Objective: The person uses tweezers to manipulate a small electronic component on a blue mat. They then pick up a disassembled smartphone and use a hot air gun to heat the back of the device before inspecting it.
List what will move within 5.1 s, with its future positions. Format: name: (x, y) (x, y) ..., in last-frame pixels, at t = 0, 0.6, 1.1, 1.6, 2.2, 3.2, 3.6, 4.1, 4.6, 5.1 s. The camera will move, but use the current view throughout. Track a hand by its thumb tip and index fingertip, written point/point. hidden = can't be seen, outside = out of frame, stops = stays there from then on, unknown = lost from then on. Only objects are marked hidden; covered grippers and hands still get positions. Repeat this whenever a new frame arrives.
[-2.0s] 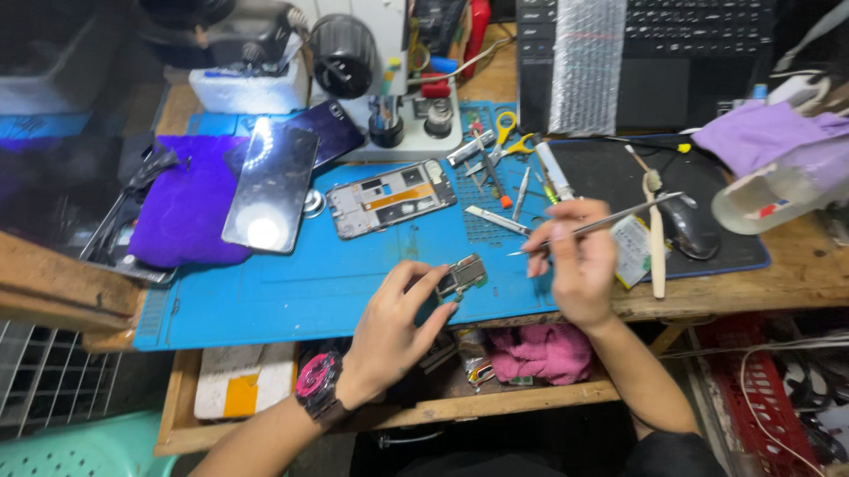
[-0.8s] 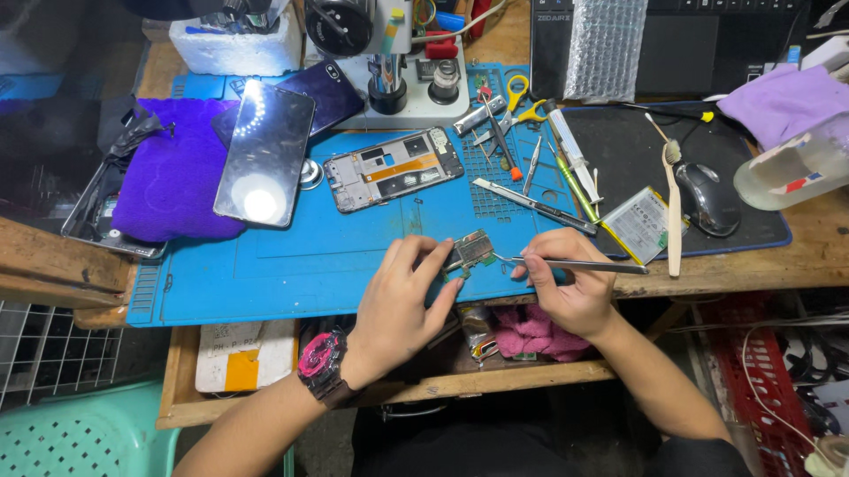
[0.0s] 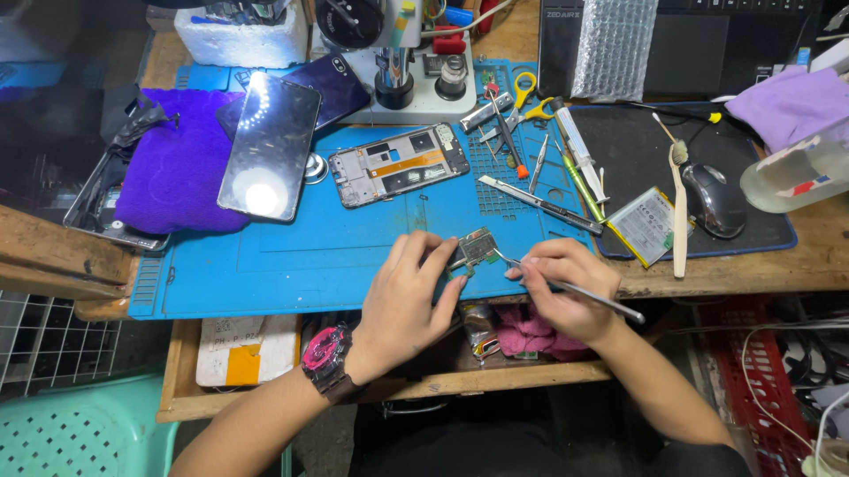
small phone circuit board: (472, 248) (475, 252) (476, 255) (480, 250) (499, 240) (517, 218) (517, 218) (528, 205) (540, 192) (563, 159)
long curved metal tweezers: (573, 288) (581, 287) (575, 294) (581, 285) (705, 288) (668, 313) (653, 324) (705, 288) (662, 213) (681, 160)
left hand: (461, 281)/(453, 241) (463, 287)/(456, 246) (463, 289)/(460, 248) (465, 282)/(459, 241) (485, 267)/(484, 229) (497, 244)/(486, 211) (495, 206)/(501, 202) (505, 207)/(513, 200) (520, 195)/(517, 188) (552, 166)/(543, 162)
right hand: (524, 263)/(528, 263) (533, 266)/(539, 271) (527, 272)/(533, 273) (537, 265)/(544, 268) (655, 279)/(645, 261) (662, 332)/(621, 347) (746, 368)/(701, 357) (673, 302)/(628, 270) (627, 179)/(606, 161) (640, 132)/(636, 110)

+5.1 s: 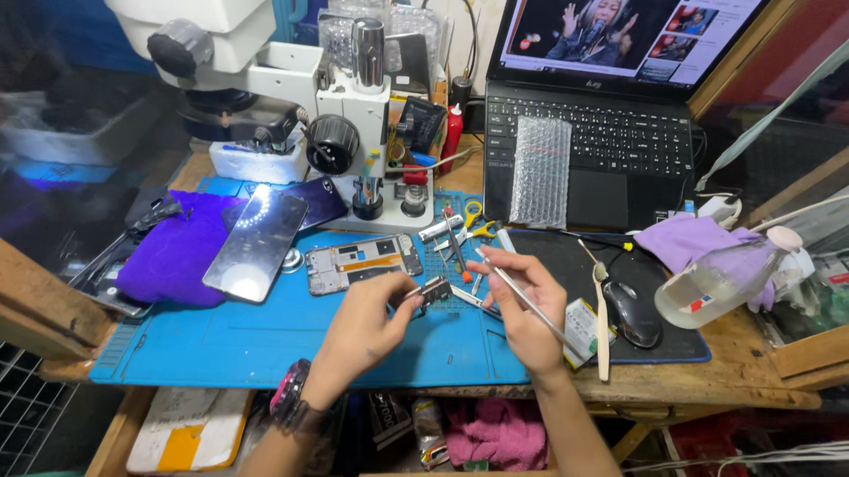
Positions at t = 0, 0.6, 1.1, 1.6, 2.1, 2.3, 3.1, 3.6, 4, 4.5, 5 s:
small phone circuit board: (427, 294) (416, 271) (426, 277) (429, 278) (430, 281) (431, 281) (432, 280) (434, 280) stops
long curved metal tweezers: (528, 303) (546, 260) (531, 272) (537, 280) (541, 283) (543, 284) (542, 280) (543, 288) (536, 308) (539, 315) (544, 310)
left hand: (418, 300)/(413, 295) (411, 278)/(406, 268) (420, 289)/(416, 281) (423, 289)/(420, 280) (425, 291)/(422, 282) (426, 292)/(421, 282) (426, 291)/(422, 283) stops
right hand: (492, 276)/(489, 257) (521, 254)/(498, 254) (505, 269)/(489, 266) (506, 275)/(491, 269) (512, 277)/(494, 271) (513, 278)/(496, 271) (519, 275)/(499, 269) (510, 280)/(500, 277) (495, 294)/(497, 283) (495, 302)/(501, 289) (514, 299)/(507, 283)

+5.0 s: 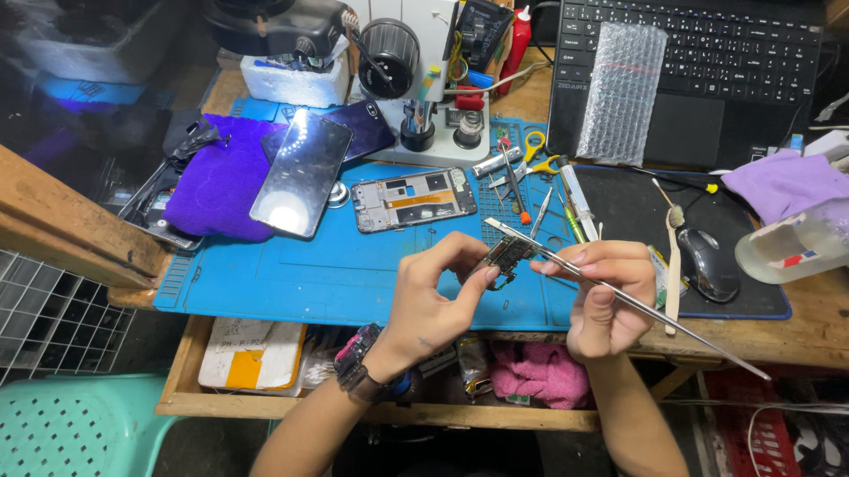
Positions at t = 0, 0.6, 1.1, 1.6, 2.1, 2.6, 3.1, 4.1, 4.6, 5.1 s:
small phone circuit board: (503, 257) (503, 260) (508, 266) (510, 273) (512, 273) (510, 275) (514, 275) (505, 268) (506, 269) (507, 262)
long curved metal tweezers: (642, 306) (633, 323) (641, 334) (662, 343) (654, 350) (656, 341) (658, 324) (703, 291) (608, 261) (594, 242)
left hand: (491, 269)/(486, 261) (491, 274)/(488, 261) (497, 277)/(491, 270) (502, 287)/(499, 276) (504, 288)/(500, 277) (501, 291)/(501, 278) (500, 292)/(499, 277) (501, 286)/(494, 272) (493, 283)/(495, 268) (484, 274)/(492, 259)
right hand: (603, 290)/(591, 264) (585, 297)/(585, 275) (581, 303)/(589, 280) (620, 329)/(611, 294) (591, 328)/(590, 303) (585, 322)/(586, 298) (600, 312)/(590, 292) (642, 283)/(607, 294) (542, 275)/(551, 256) (538, 267)/(542, 268)

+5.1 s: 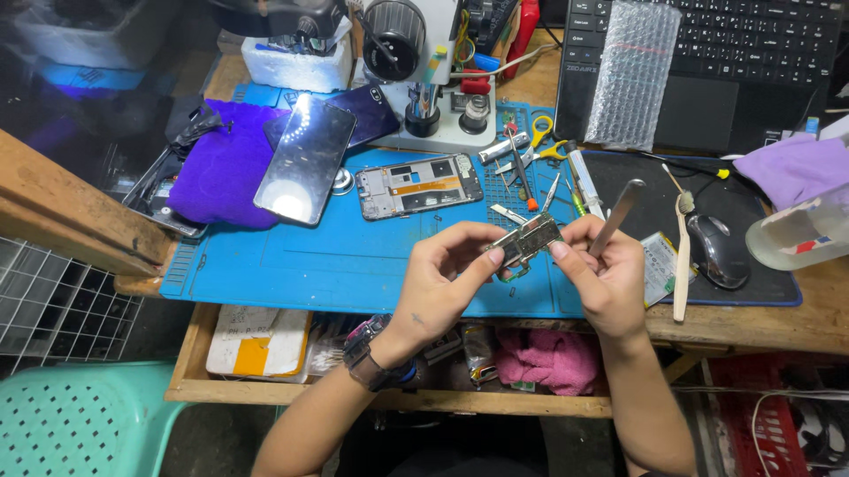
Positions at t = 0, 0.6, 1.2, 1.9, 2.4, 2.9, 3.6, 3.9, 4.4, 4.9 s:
small phone circuit board: (523, 244) (510, 255) (513, 261) (516, 263) (515, 266) (513, 267) (506, 268) (505, 267) (504, 271) (504, 276)
long curved metal tweezers: (612, 223) (696, 254) (694, 262) (617, 246) (602, 258) (597, 327) (577, 339) (574, 341) (565, 343) (564, 343)
left hand: (500, 256)/(508, 241) (491, 252)/(498, 241) (493, 257)/(504, 245) (494, 258)/(506, 246) (495, 261)/(507, 248) (492, 261)/(503, 250) (484, 261)/(496, 251) (483, 262)/(495, 249) (482, 266)/(495, 253) (500, 286)/(498, 258)
right hand: (554, 249)/(558, 250) (687, 252)/(627, 246) (660, 267)/(625, 261) (554, 265)/(564, 261) (553, 267)/(563, 267) (555, 259)/(565, 263) (549, 266)/(565, 263) (541, 269)/(561, 262) (544, 270)/(561, 266) (549, 264)/(562, 264)

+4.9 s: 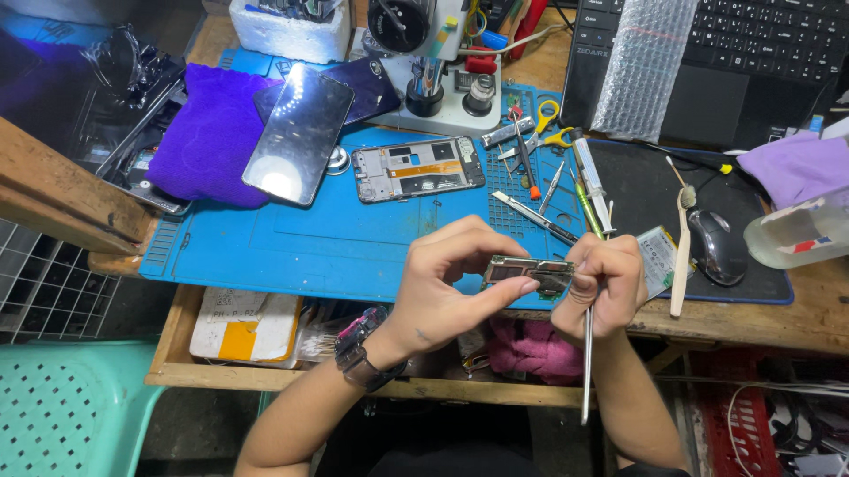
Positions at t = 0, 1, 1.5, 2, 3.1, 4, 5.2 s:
long curved metal tweezers: (588, 347) (590, 343) (579, 340) (570, 344) (577, 327) (553, 325) (561, 330)
left hand: (527, 287)/(526, 257) (519, 284)/(518, 267) (517, 289)/(520, 272) (525, 286)/(523, 272) (523, 274)/(519, 263) (522, 281)/(523, 266) (517, 272)/(512, 256)
right hand: (575, 264)/(587, 264) (568, 262)/(585, 259) (571, 263)/(584, 259) (572, 268)/(588, 262) (567, 246)/(582, 246) (566, 250)/(577, 253) (557, 254)/(579, 247)

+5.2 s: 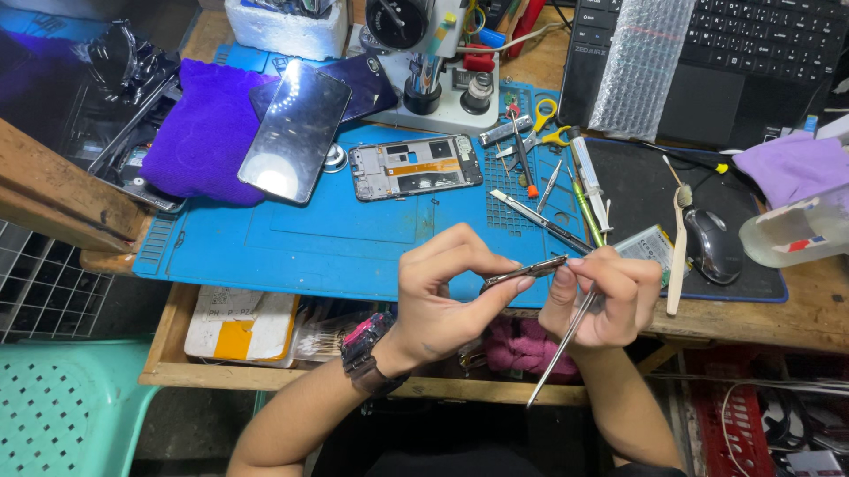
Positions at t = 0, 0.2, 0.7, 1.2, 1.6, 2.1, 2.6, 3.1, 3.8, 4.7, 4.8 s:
long curved metal tweezers: (564, 342) (563, 341) (554, 333) (540, 338) (550, 343) (548, 328) (534, 328) (546, 335) (553, 334) (606, 318) (593, 315)
left hand: (520, 283)/(515, 267) (523, 283)/(517, 267) (520, 279)/(512, 266) (520, 279)/(515, 267) (515, 273)/(508, 261) (517, 275)/(510, 263) (519, 282)/(514, 270) (522, 283)/(516, 271) (528, 283)/(524, 273) (528, 265)/(521, 252) (531, 263)/(526, 248)
right hand: (560, 264)/(583, 257) (560, 264)/(582, 259) (556, 251)/(570, 251) (562, 252)/(569, 258) (568, 258)/(576, 262) (556, 255)/(573, 252) (562, 251)/(569, 255) (562, 253)/(566, 261) (567, 259)/(570, 257) (552, 258)/(551, 242) (546, 262)/(549, 243)

